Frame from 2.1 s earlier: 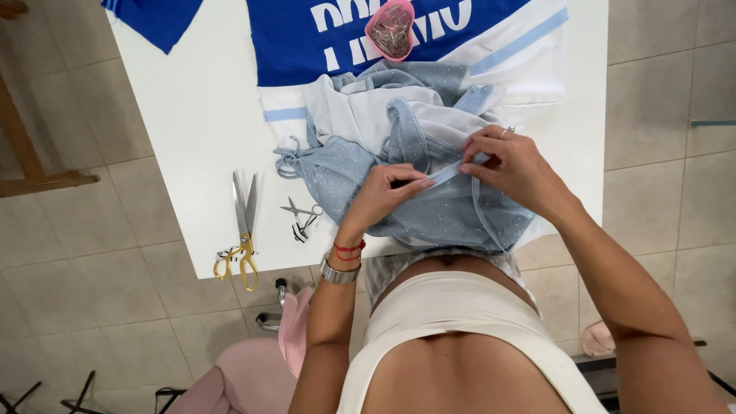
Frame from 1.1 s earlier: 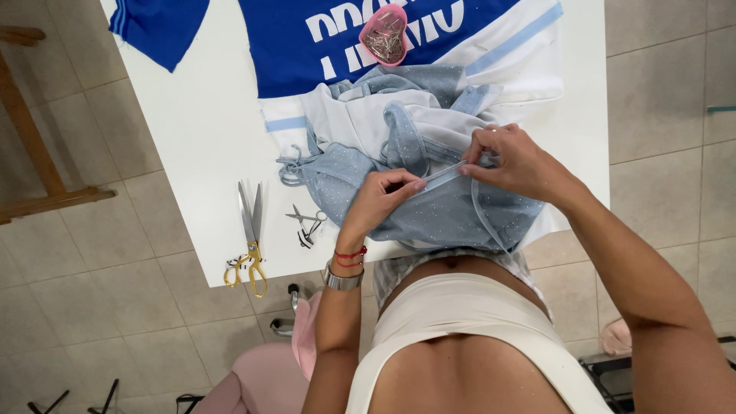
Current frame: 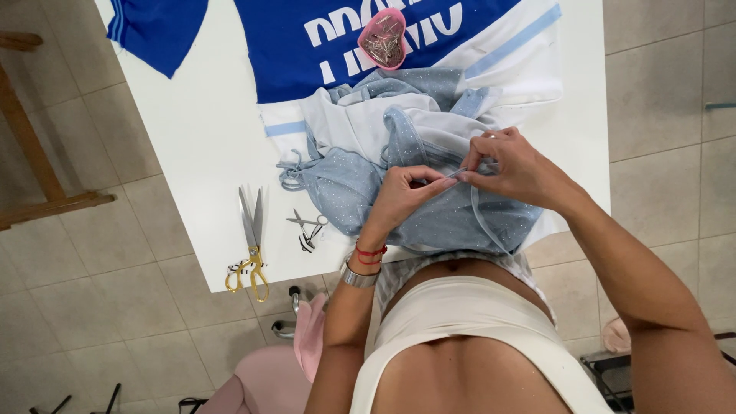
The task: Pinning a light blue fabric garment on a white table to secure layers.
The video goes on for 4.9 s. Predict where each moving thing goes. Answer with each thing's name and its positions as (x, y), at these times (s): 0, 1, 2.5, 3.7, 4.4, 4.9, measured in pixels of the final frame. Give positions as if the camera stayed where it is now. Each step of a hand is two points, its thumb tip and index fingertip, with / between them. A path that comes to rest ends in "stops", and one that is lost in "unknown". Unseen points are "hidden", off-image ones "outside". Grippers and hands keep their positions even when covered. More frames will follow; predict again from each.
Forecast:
light blue sparkly garment: (416, 163) (400, 158) (405, 161) (415, 155) stops
right hand: (463, 184)/(471, 179) (373, 47)/(368, 37) (385, 32)/(384, 21) (463, 180)/(467, 172) (456, 180)/(462, 179) (456, 183)/(461, 183)

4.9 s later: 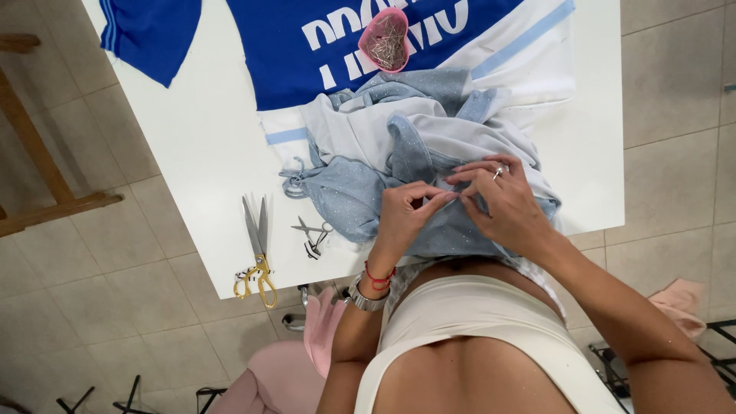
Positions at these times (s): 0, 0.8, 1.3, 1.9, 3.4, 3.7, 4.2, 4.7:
left hand: (451, 188)/(455, 195) (456, 206)/(455, 200) (451, 210)/(458, 204) (459, 214)/(465, 204) (455, 211)/(464, 205) (457, 207)/(465, 204) (415, 218)/(415, 218) (431, 202)/(431, 199)
right hand: (460, 193)/(466, 194) (463, 200)/(469, 194) (468, 203)/(472, 197) (473, 207)/(474, 202) (475, 189)/(483, 199) (472, 199)/(481, 204) (481, 183)/(489, 190) (477, 177)/(485, 176)

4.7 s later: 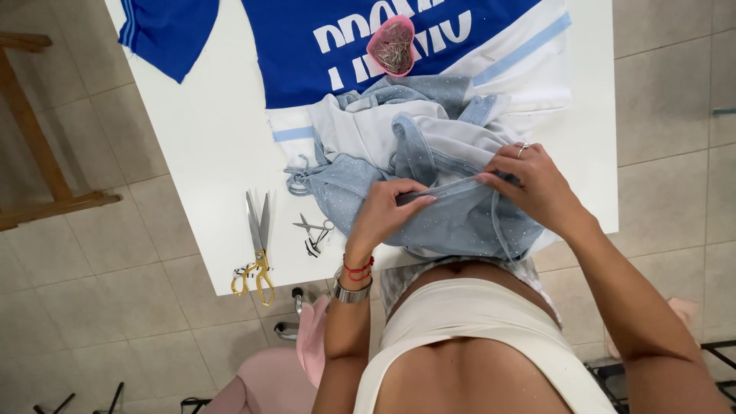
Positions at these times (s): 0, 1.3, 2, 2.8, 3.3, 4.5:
left hand: (433, 198)/(434, 196) (463, 172)/(467, 169) (465, 171)/(466, 169) (460, 167)/(459, 167) (460, 168)/(460, 167) (456, 172)/(458, 172)
right hand: (478, 176)/(485, 175) (473, 171)/(477, 166) (480, 168)/(483, 167) (489, 162)/(481, 164) (484, 164)/(480, 167) (476, 169)/(479, 174)

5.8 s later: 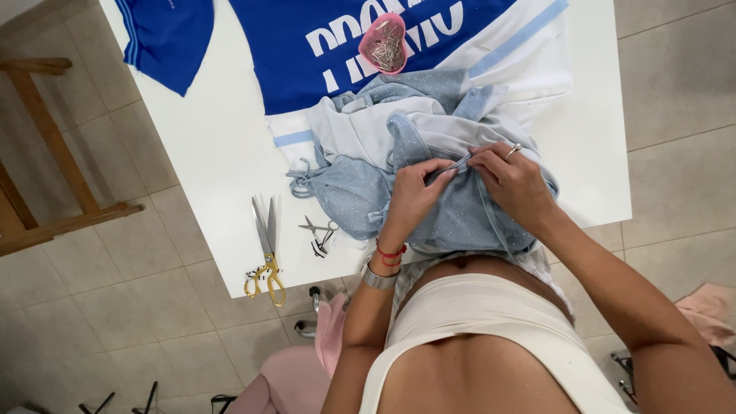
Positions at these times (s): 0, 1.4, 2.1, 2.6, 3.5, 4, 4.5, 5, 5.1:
left hand: (455, 168)/(461, 167) (458, 169)/(463, 167) (454, 172)/(461, 167) (438, 175)/(448, 177) (434, 183)/(438, 184) (429, 180)/(431, 180) stops
right hand: (473, 162)/(472, 164) (479, 161)/(476, 165) (480, 160)/(479, 159) (458, 151)/(471, 156) (438, 185)/(447, 173) (457, 164)/(459, 161) (452, 165)/(454, 166) stops

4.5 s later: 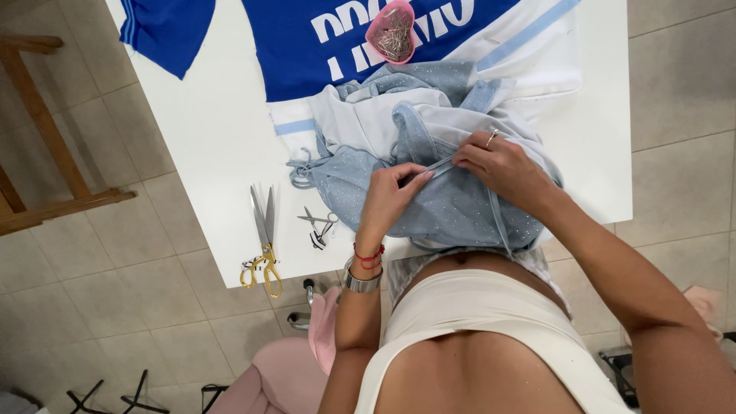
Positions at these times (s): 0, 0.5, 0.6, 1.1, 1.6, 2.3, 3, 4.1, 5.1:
left hand: (430, 173)/(435, 174) (432, 176)/(433, 176) (431, 177)/(433, 176) (432, 177)/(433, 176) (439, 173)/(442, 172) (437, 174)/(443, 171) (442, 171)/(448, 170) (354, 188)/(378, 190) (383, 202)/(376, 190)
right hand: (458, 160)/(459, 161) (456, 162)/(457, 163) (457, 162)/(458, 163) (456, 163)/(459, 163) (452, 166)/(456, 166) (456, 166)/(457, 166) (457, 171)/(457, 166) (482, 142)/(479, 138) (491, 137)/(481, 128)

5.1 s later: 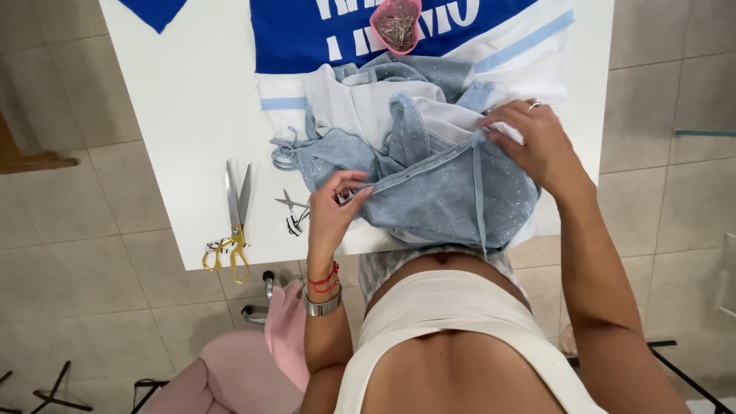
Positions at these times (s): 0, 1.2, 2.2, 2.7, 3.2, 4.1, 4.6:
light blue sparkly garment: (419, 159) (425, 146) (426, 145) (426, 147) (417, 154) (400, 158) (398, 157)
left hand: (373, 188)/(367, 175) (476, 147)/(472, 155) (470, 146)/(473, 149) (473, 151)/(479, 152) (424, 172)/(428, 173) (356, 190)/(368, 173) (375, 213)/(368, 191)
right hand: (486, 134)/(479, 125) (494, 150)/(496, 144) (485, 147)/(490, 132) (487, 153)/(489, 136) (484, 145)/(496, 156) (399, 174)/(395, 163) (385, 182)/(388, 176)

